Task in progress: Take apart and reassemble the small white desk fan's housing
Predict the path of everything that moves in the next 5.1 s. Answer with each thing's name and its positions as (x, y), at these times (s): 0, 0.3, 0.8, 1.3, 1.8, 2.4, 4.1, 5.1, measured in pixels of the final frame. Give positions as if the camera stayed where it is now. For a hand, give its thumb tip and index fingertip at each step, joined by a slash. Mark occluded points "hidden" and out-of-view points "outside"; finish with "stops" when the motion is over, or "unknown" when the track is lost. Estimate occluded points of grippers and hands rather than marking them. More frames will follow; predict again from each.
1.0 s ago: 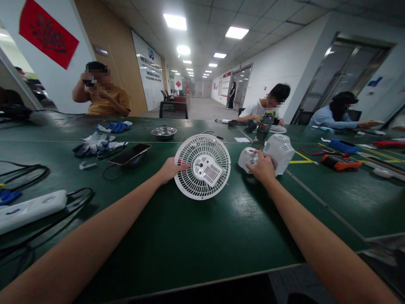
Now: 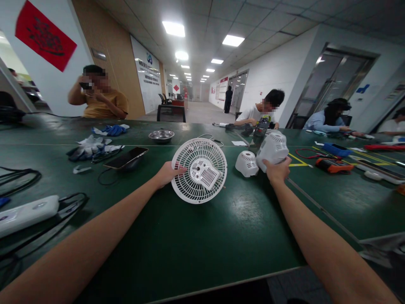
stack of white motor covers: (273, 150) (278, 138) (253, 149) (254, 150) (255, 150) (254, 150) (259, 153) (259, 153)
white vented motor cover: hidden hidden hidden hidden hidden hidden (262, 145) (230, 156)
right hand: (263, 160)/(283, 156) (264, 150)/(288, 146) (247, 158)/(263, 152) unknown

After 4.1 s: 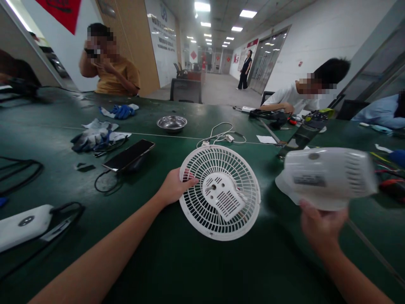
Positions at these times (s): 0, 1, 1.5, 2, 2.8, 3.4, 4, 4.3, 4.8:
white round fan grille with motor: (220, 192) (221, 182) (230, 188) (227, 194) (215, 195) stops
white vented motor cover: (328, 176) (258, 169) (259, 169) (255, 170) (252, 171) (255, 174) stops
left hand: (199, 180)/(194, 179) (200, 176)/(195, 174) (200, 174)/(193, 170) unknown
right hand: (289, 197)/(311, 179) (251, 182)/(263, 170) (258, 197)/(239, 188) (256, 200)/(259, 183) (249, 183)/(262, 163) (268, 175)/(257, 172) stops

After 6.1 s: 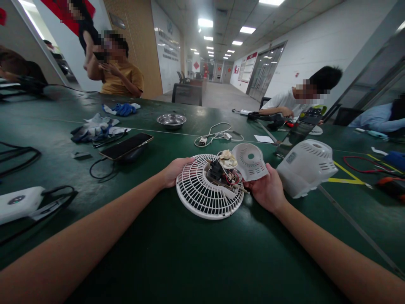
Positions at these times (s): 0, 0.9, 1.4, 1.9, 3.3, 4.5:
white round fan grille with motor: (211, 185) (214, 195) (211, 207) (210, 209) (213, 201) (217, 202)
white vented motor cover: (250, 161) (230, 169) (229, 176) (229, 176) (229, 176) (225, 174)
left hand: (195, 161)/(201, 162) (213, 170)/(220, 152) (217, 193)/(221, 168) (217, 192)/(223, 168) (215, 184)/(221, 161) (214, 207)/(222, 158)
right hand: (264, 163)/(253, 160) (236, 186)/(245, 160) (233, 195)/(244, 162) (232, 195)/(241, 164) (233, 198)/(244, 161) (234, 202)/(231, 175)

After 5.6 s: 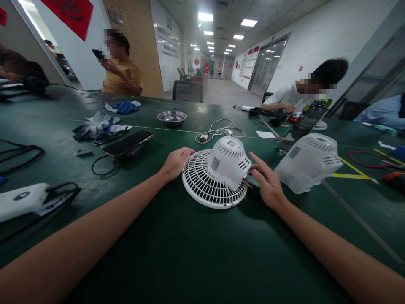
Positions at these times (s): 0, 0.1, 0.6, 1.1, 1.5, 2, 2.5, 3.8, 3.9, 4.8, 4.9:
white round fan grille with motor: (212, 181) (211, 182) (210, 179) (218, 165) (217, 171) (218, 172) (215, 171) (208, 165) stops
stack of white motor covers: (308, 162) (308, 162) (308, 162) (308, 162) (308, 162) (308, 162) (308, 162) (342, 143) (328, 136) (334, 158) (336, 160)
white vented motor cover: (229, 161) (227, 163) (236, 158) (236, 175) (238, 180) (239, 183) (271, 161) (267, 170) (267, 170) hidden hidden
left hand: (191, 149)/(196, 154) (193, 150)/(196, 154) (183, 145)/(190, 144) (198, 155)/(197, 163) (198, 163)/(197, 164) (199, 165)/(197, 165) (197, 162)/(195, 163) (192, 159)/(189, 162) stops
right hand: (251, 171)/(250, 152) (246, 179)/(250, 152) (236, 184)/(254, 151) (247, 171)/(233, 172) (245, 174)/(232, 175) (244, 174)/(232, 176) (261, 176)/(278, 153) (303, 156)/(339, 154) (291, 155)/(326, 150) (309, 165)/(338, 154) (314, 162)/(349, 151)

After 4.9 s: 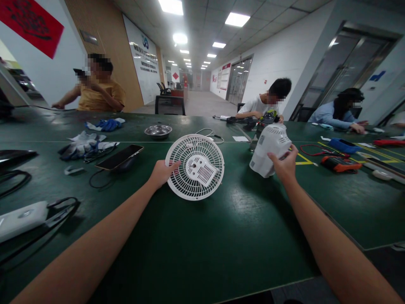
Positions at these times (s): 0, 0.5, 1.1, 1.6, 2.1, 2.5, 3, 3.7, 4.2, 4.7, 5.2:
white round fan grille with motor: (195, 167) (195, 167) (196, 167) (196, 167) (196, 167) (196, 167) (196, 167) (196, 167) (199, 167) (193, 183) (194, 185)
white vented motor cover: hidden hidden hidden hidden (279, 138) (275, 139) (230, 160) (225, 161) stops
left hand: (181, 164)/(179, 165) (181, 163)/(180, 165) (180, 163)/(180, 164) (180, 163)/(179, 164) (180, 163)/(179, 164) (181, 163)/(180, 165) (181, 163)/(180, 164) (181, 162)/(179, 166) (171, 153)/(178, 165) (176, 156)/(179, 168) (181, 162)/(180, 170)
right hand: (268, 155)/(288, 145) (274, 151)/(290, 142) (276, 151)/(291, 142) (273, 151)/(287, 142) (274, 150)/(292, 140) (263, 154)/(290, 141) (227, 169)/(238, 162) (217, 168)/(205, 177) (218, 168)/(212, 171) (210, 188)/(218, 178) (209, 191)/(215, 181)

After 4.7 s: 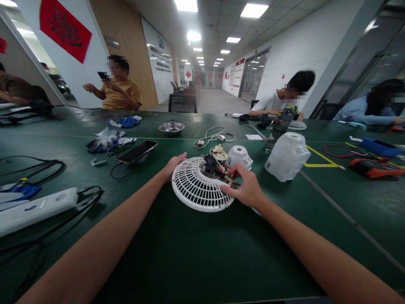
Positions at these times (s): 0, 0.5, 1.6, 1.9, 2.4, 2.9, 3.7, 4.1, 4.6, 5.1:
white round fan grille with motor: (204, 180) (206, 182) (206, 183) (207, 183) (206, 183) (205, 187) (205, 187) (206, 187) (206, 187) (204, 192)
white vented motor cover: (240, 157) (240, 157) (240, 157) (240, 157) (234, 153) (213, 165) stops
left hand: (189, 153)/(191, 164) (194, 159)/(192, 167) (194, 159)/(192, 167) (194, 159)/(192, 167) (195, 159)/(191, 168) (195, 159)/(192, 167) (195, 159)/(191, 167) (193, 159)/(193, 165) (198, 163)/(203, 155) (207, 180)/(214, 162)
right hand: (222, 186)/(231, 176) (221, 189)/(227, 179) (230, 178)/(225, 175) (240, 168)/(248, 150) (250, 158)/(244, 157) (225, 184)/(231, 157) (225, 184)/(227, 155) stops

